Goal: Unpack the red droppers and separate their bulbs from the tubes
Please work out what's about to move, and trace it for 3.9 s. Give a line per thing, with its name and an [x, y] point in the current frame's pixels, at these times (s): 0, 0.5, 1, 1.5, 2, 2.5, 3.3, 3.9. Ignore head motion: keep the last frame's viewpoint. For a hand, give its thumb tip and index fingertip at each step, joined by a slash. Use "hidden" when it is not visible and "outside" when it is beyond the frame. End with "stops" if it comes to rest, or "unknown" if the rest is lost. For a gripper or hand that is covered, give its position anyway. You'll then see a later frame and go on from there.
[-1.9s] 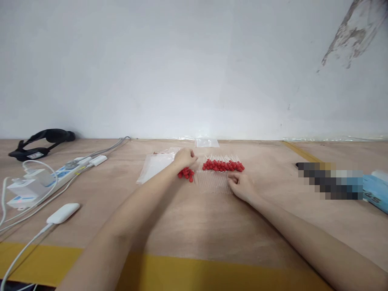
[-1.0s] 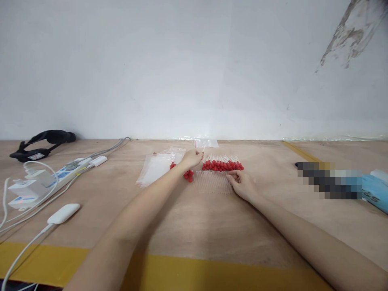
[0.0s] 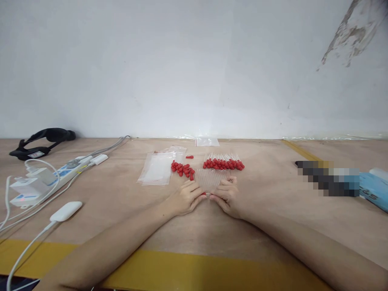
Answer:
red dropper bulb: [203, 195] [191, 183] [180, 155] hidden hidden hidden hidden hidden
clear dropper tube: [212, 194] [226, 183] [231, 180] hidden hidden hidden hidden hidden
red dropper bulb: hidden hidden hidden hidden hidden [206, 163] [192, 176] [201, 191]
clear dropper tube: hidden hidden hidden hidden hidden hidden [209, 177] [211, 191]
left hand: [205, 197]/[204, 196] [192, 183]/[191, 189] [185, 159]/[183, 157] [190, 159]/[192, 157] [187, 158]/[188, 159] [209, 164]/[203, 163] [189, 177]/[188, 176] [204, 195]/[205, 188]
right hand: [212, 196]/[212, 198] [232, 185]/[226, 182] [234, 178]/[231, 173] [231, 176]/[227, 177] [231, 175]/[229, 176] [231, 175]/[230, 176] [234, 171]/[232, 169] [214, 192]/[212, 194]

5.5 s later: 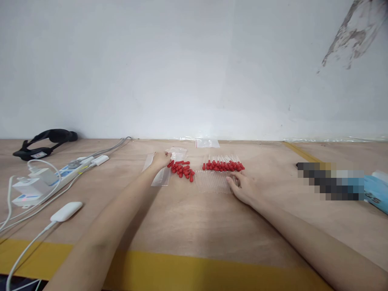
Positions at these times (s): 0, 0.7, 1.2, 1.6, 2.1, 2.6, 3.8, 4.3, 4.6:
red dropper bulb: [204, 167] [204, 167] [199, 171] [194, 177] [201, 194] [201, 200] [179, 157] hidden hidden
clear dropper tube: hidden hidden hidden [210, 170] [211, 194] [211, 201] [234, 184] hidden hidden
right hand: [229, 178]/[229, 175] [234, 179]/[230, 174] [234, 178]/[231, 173] [238, 173]/[236, 165] [215, 197]/[210, 195] [215, 202]/[211, 202] [236, 180]/[230, 175] stops

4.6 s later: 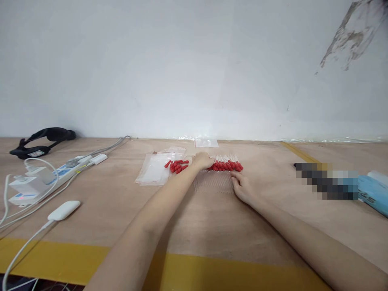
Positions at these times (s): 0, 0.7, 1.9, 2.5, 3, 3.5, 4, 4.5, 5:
red dropper bulb: [212, 164] [197, 185] [211, 203] [246, 173] [239, 175] [235, 177] stops
clear dropper tube: hidden [204, 172] [202, 202] [200, 188] [199, 180] [197, 182] hidden hidden hidden
red dropper bulb: hidden hidden hidden hidden hidden [240, 166] [238, 162] [235, 163] [213, 189]
clear dropper tube: hidden hidden hidden hidden hidden hidden [227, 157] [219, 154] [202, 188]
left hand: [215, 159]/[209, 164] [195, 188]/[195, 189] [199, 204]/[201, 203] unknown
right hand: [233, 178]/[228, 174] [235, 174]/[232, 173] [213, 203]/[212, 204] [240, 174]/[241, 172] [237, 175]/[237, 176] [238, 173]/[237, 175] [231, 161]/[235, 165] [230, 163]/[231, 166] [217, 189]/[218, 189]

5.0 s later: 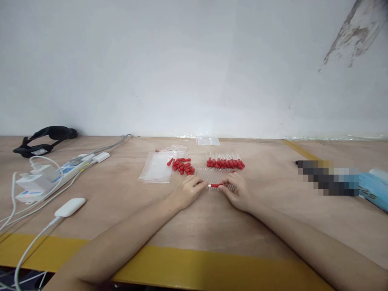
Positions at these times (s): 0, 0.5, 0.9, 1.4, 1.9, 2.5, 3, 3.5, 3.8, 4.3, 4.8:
red dropper bulb: [215, 186] [213, 190] [217, 190] [251, 168] [244, 171] [239, 174] stops
clear dropper tube: [204, 185] [206, 189] [206, 190] [199, 174] [198, 173] [199, 179] hidden hidden hidden hidden hidden
red dropper bulb: hidden hidden hidden hidden hidden hidden [223, 161] [221, 160] [222, 163] [214, 184] [213, 188]
clear dropper tube: hidden hidden hidden hidden hidden hidden hidden hidden [207, 163] [205, 182] [206, 188]
left hand: [204, 187]/[208, 185] [207, 190]/[206, 190] [207, 191]/[205, 190] [196, 176]/[198, 175] [196, 173]/[200, 173] [204, 185]/[202, 177] [204, 189]/[206, 178] [200, 184]/[203, 177] [198, 177]/[203, 164] [205, 184]/[208, 182] [206, 188]/[207, 187]
right hand: [220, 186]/[220, 187] [213, 192]/[213, 190] [217, 192]/[215, 191] [243, 169]/[241, 167] [240, 171]/[242, 173] [242, 167]/[241, 168] [218, 160]/[220, 163] [221, 156]/[220, 159] [225, 162]/[223, 164] [214, 189]/[211, 179] [214, 190]/[211, 188]

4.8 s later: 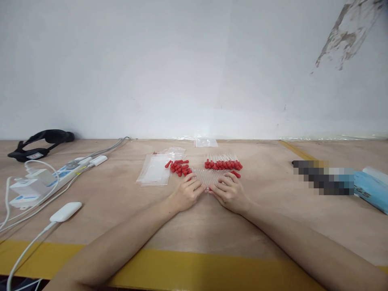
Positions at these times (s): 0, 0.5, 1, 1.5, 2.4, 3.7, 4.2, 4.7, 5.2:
red dropper bulb: [211, 190] [213, 191] [245, 166] [239, 172] hidden hidden [239, 175] stops
clear dropper tube: [204, 189] [204, 191] [191, 171] [199, 179] hidden hidden hidden hidden hidden
red dropper bulb: hidden hidden hidden hidden [229, 165] [213, 186] [212, 189] [218, 190] [247, 166]
clear dropper tube: hidden hidden hidden hidden hidden [203, 184] [204, 189] [207, 189] [195, 168]
left hand: [204, 189]/[205, 189] [205, 192]/[205, 192] [188, 174]/[194, 167] [200, 179]/[203, 178] [200, 188]/[203, 181] [203, 185]/[208, 184] [203, 188]/[205, 189] [203, 188]/[205, 189] [192, 172]/[198, 166]
right hand: [211, 191]/[208, 189] [218, 193]/[209, 192] [241, 166]/[238, 163] [240, 172]/[241, 173] [224, 165]/[224, 164] [212, 190]/[210, 182] [214, 192]/[212, 190] [224, 192]/[215, 189] [245, 167]/[244, 162]

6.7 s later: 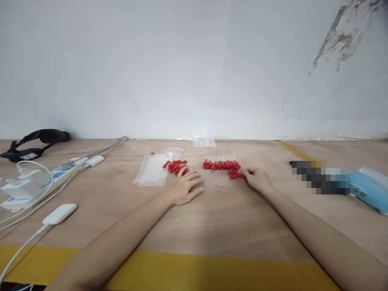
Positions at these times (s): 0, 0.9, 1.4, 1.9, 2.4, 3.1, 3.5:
red dropper bulb: hidden [232, 162] [213, 182] [210, 187] [216, 187] [248, 169] [241, 174]
clear dropper tube: hidden [222, 158] [199, 182] [202, 186] [202, 186] [195, 175] [198, 180]
left hand: [202, 190]/[206, 181] [195, 184]/[200, 174] [198, 182]/[203, 176] [201, 187]/[203, 188] [197, 185]/[197, 186] [193, 175]/[196, 177] [201, 185]/[200, 182]
right hand: [242, 169]/[241, 174] [229, 159]/[228, 159] [220, 183]/[216, 180] [210, 189]/[207, 188] [219, 187]/[216, 185] [245, 171]/[245, 171] [242, 171]/[242, 174]

